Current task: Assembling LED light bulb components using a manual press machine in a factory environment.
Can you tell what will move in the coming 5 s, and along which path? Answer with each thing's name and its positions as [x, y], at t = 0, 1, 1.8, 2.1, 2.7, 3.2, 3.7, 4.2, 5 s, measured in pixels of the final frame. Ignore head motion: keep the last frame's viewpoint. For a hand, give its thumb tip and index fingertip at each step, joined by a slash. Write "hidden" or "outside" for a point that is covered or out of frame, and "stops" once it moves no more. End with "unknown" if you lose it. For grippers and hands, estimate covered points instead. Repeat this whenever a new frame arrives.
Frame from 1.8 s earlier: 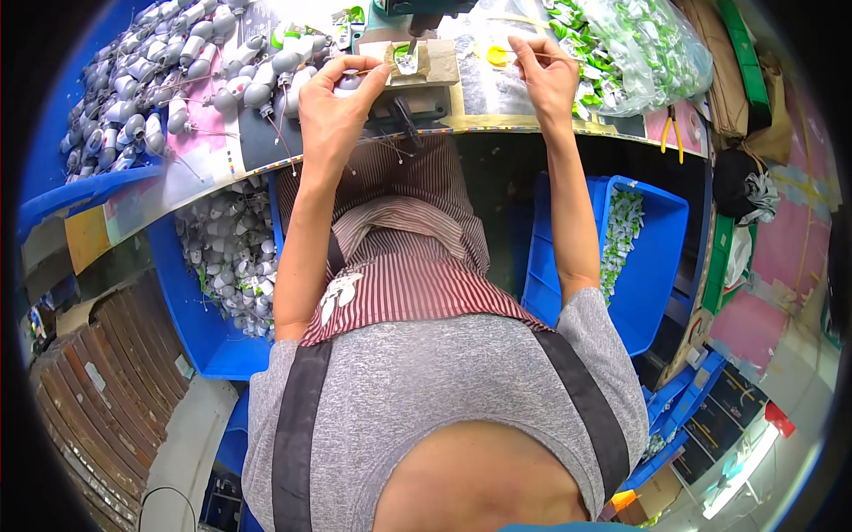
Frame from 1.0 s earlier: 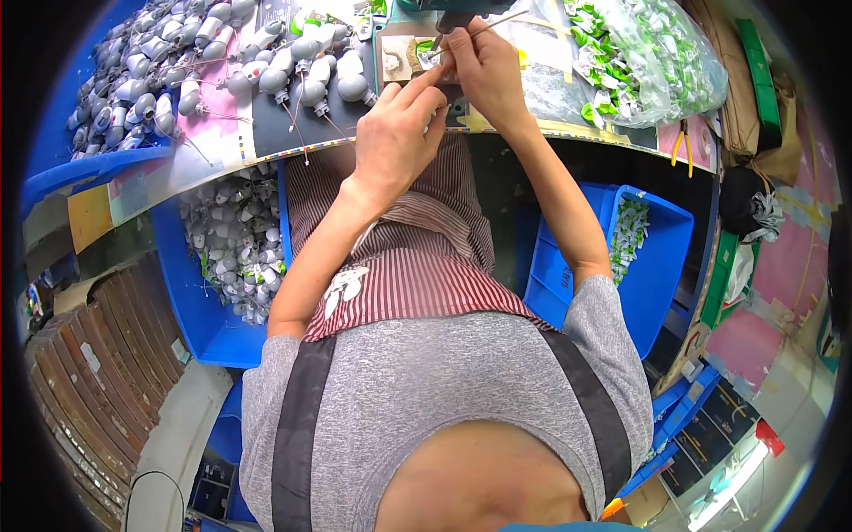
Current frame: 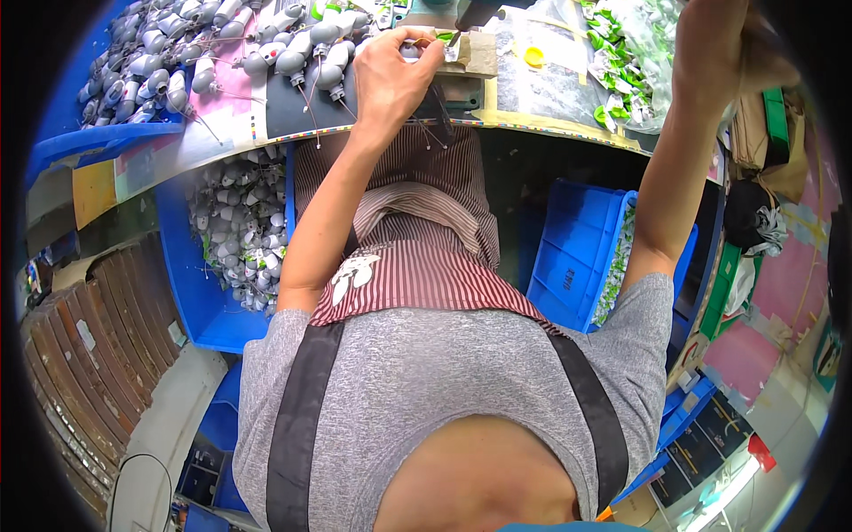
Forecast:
thin wooden stick: hidden [708, 134] [651, 104] [616, 111] [538, 83] [496, 73] [554, 115] [592, 149] hidden
metal press lever with red knob: hidden [753, 142] [617, 120] [595, 101] hidden hidden hidden hidden hidden
gray bulb-shaped part with wire: hidden hidden hidden hidden hidden hidden hidden [132, 95] [223, 114]
left hand: [438, 45]/[430, 44] [437, 45]/[427, 37] [439, 42]/[429, 39] [438, 42]/[427, 38] [449, 56]/[442, 50] [287, 13]/[261, 23] [219, 68]/[191, 62] [145, 78]/[133, 87] [221, 97]/[224, 64]

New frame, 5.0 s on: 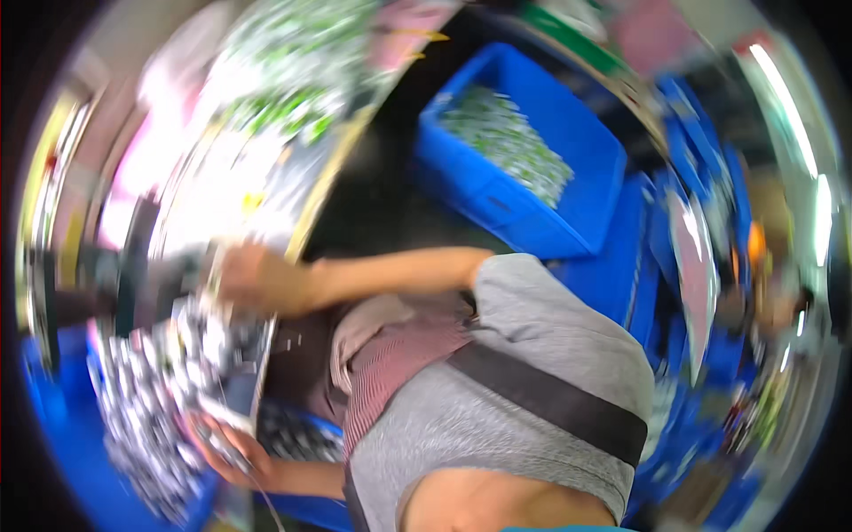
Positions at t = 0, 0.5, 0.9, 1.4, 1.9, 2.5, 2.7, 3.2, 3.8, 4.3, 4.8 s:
thin wooden stick: hidden hidden hidden hidden hidden [255, 187] [259, 172] [255, 163] [223, 232] [205, 206] [158, 127]
gray bulb-shaped part with wire: [224, 446] [293, 330] [337, 331] [304, 322] [280, 351] [250, 352] [254, 348] [256, 342] [248, 332] [242, 324] [226, 304]
left hand: [211, 443]/[190, 429] [283, 298]/[298, 287] [340, 298]/[343, 279] [300, 284]/[301, 277] [262, 306]/[262, 299] [247, 324]/[246, 320] [249, 320]/[248, 319] [253, 316]/[253, 316] [270, 299]/[262, 299] [240, 302]/[236, 302] [224, 289]/[223, 291]
right hand: [229, 310]/[235, 299] [272, 272]/[287, 272] [304, 245]/[329, 249] [283, 261]/[303, 269] [269, 297]/[275, 295] [242, 176]/[247, 197] [242, 177]/[251, 180] [236, 170]/[251, 176] [208, 238]/[220, 253] [180, 172]/[194, 195] [45, 195]/[109, 170]

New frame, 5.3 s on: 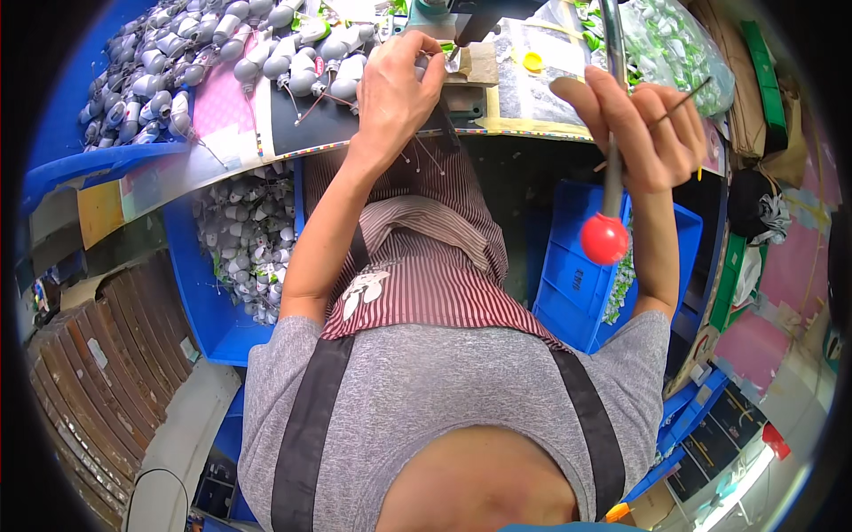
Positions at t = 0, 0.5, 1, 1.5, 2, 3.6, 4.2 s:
thin wooden stick: [655, 122] hidden hidden hidden [476, 114] [260, 217] [347, 150]
small green and white plastic piece: [450, 56] [450, 56] outside hidden hidden hidden hidden
small green and white plastic piece: hidden hidden hidden [493, 60] [440, 58] stops
bunch of gray bulb-shaped parts with green pieces: [306, 60] [306, 60] [306, 60] [306, 60] [306, 60] [273, 326] hidden
left hand: [435, 58]/[423, 54] [429, 57]/[423, 52] [335, 9]/[311, 2] [246, 4]/[255, 2] [291, 29]/[262, 30] [260, 331]/[265, 304] [212, 116]/[187, 110]

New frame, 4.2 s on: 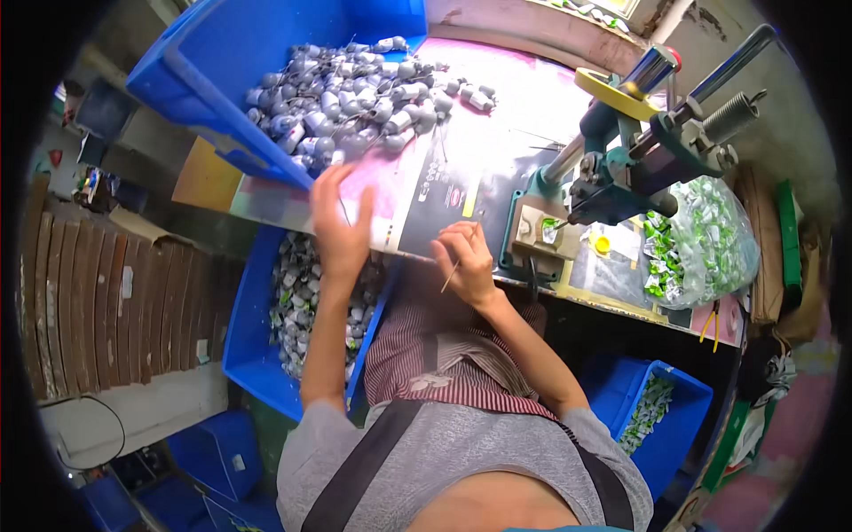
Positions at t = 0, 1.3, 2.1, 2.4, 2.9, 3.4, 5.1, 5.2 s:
thin wooden stick: [454, 270] [458, 267] [460, 260] [458, 263] [450, 267] [444, 277] [610, 291] [641, 284]
pile of gray bulb-shaped parts: [353, 100] [365, 115] [411, 113] [409, 113] [423, 113] [371, 86] [498, 154] [498, 154]
left hand: [368, 187]/[351, 168] [479, 92]/[474, 69] [421, 48]/[392, 48] [295, 82]/[260, 89] [396, 81]/[374, 75] [220, 112]/[210, 127] [435, 201]/[422, 188] [436, 198]/[443, 190]
right hand: [439, 242]/[445, 240] [432, 258]/[437, 257] [435, 249]/[441, 253] [437, 242]/[444, 249] [434, 240]/[442, 249] [426, 247]/[436, 254] [617, 260]/[618, 265] [644, 260]/[644, 263]

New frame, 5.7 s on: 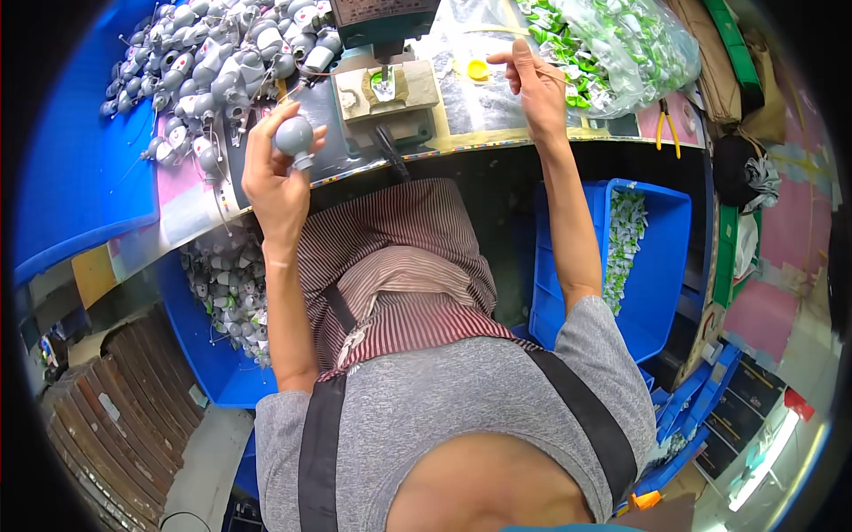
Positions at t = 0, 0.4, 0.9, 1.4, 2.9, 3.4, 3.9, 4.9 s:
thin wooden stick: [543, 73] [523, 58] [504, 53] [438, 53] [574, 133] hidden hidden [540, 73]
gray bulb-shaped part with wire: [294, 140] [314, 137] [339, 165] hidden [358, 99] [353, 103] [372, 108] hidden
small green and white plastic piece: [382, 85] [382, 85] [382, 85] [382, 85] [382, 85] [382, 85] [401, 91] hidden
left hand: [310, 135]/[285, 104] [301, 143]/[300, 108] [355, 135]/[352, 126] [408, 134]/[404, 126] [378, 86]/[370, 84] [379, 89]/[372, 85] [398, 103]/[393, 99] [288, 55]/[286, 51]
right hand: [513, 47]/[493, 57] [504, 42]/[499, 61] [492, 34]/[473, 54] [407, 48]/[406, 72] [485, 112]/[496, 92] outside [543, 29]/[543, 21] [510, 60]/[522, 57]

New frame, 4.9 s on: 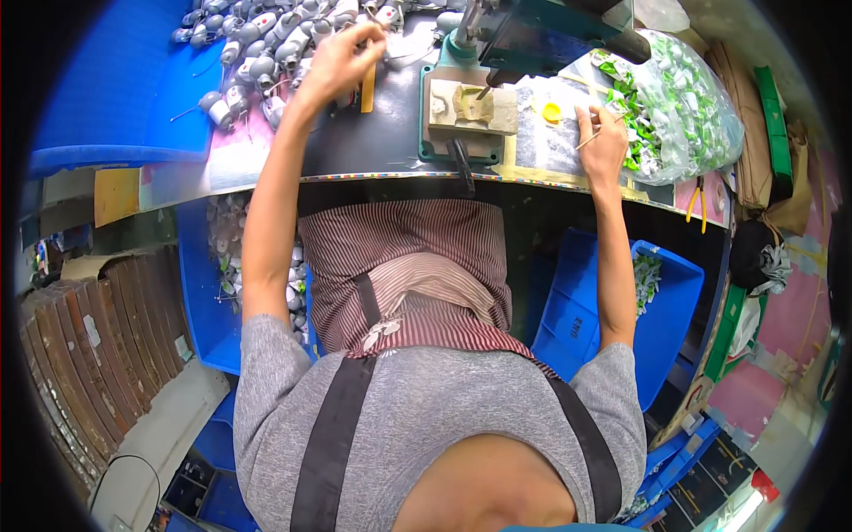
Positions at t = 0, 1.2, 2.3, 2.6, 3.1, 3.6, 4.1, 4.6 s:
thin wooden stick: [602, 129] [502, 149] [543, 93] [526, 87] [559, 107] [600, 136] [644, 175] hidden
metal press lever with red knob: hidden hidden hidden hidden hidden [743, 115] [621, 167] hidden
gray bulb-shaped part with wire: hidden hidden hidden hidden [435, 117] [440, 105] [452, 109] [419, 112]
left hand: [385, 44]/[383, 39] outside [482, 153]/[482, 144] [478, 152]/[478, 146] [463, 112]/[457, 107] [465, 100]/[460, 94] [472, 102]/[464, 96] [438, 105]/[432, 98]
right hand: [578, 110]/[589, 110] [480, 117]/[483, 109] [530, 77]/[513, 90] [500, 81]/[494, 92] outside [740, 54]/[694, 60] [578, 128]/[592, 121] outside

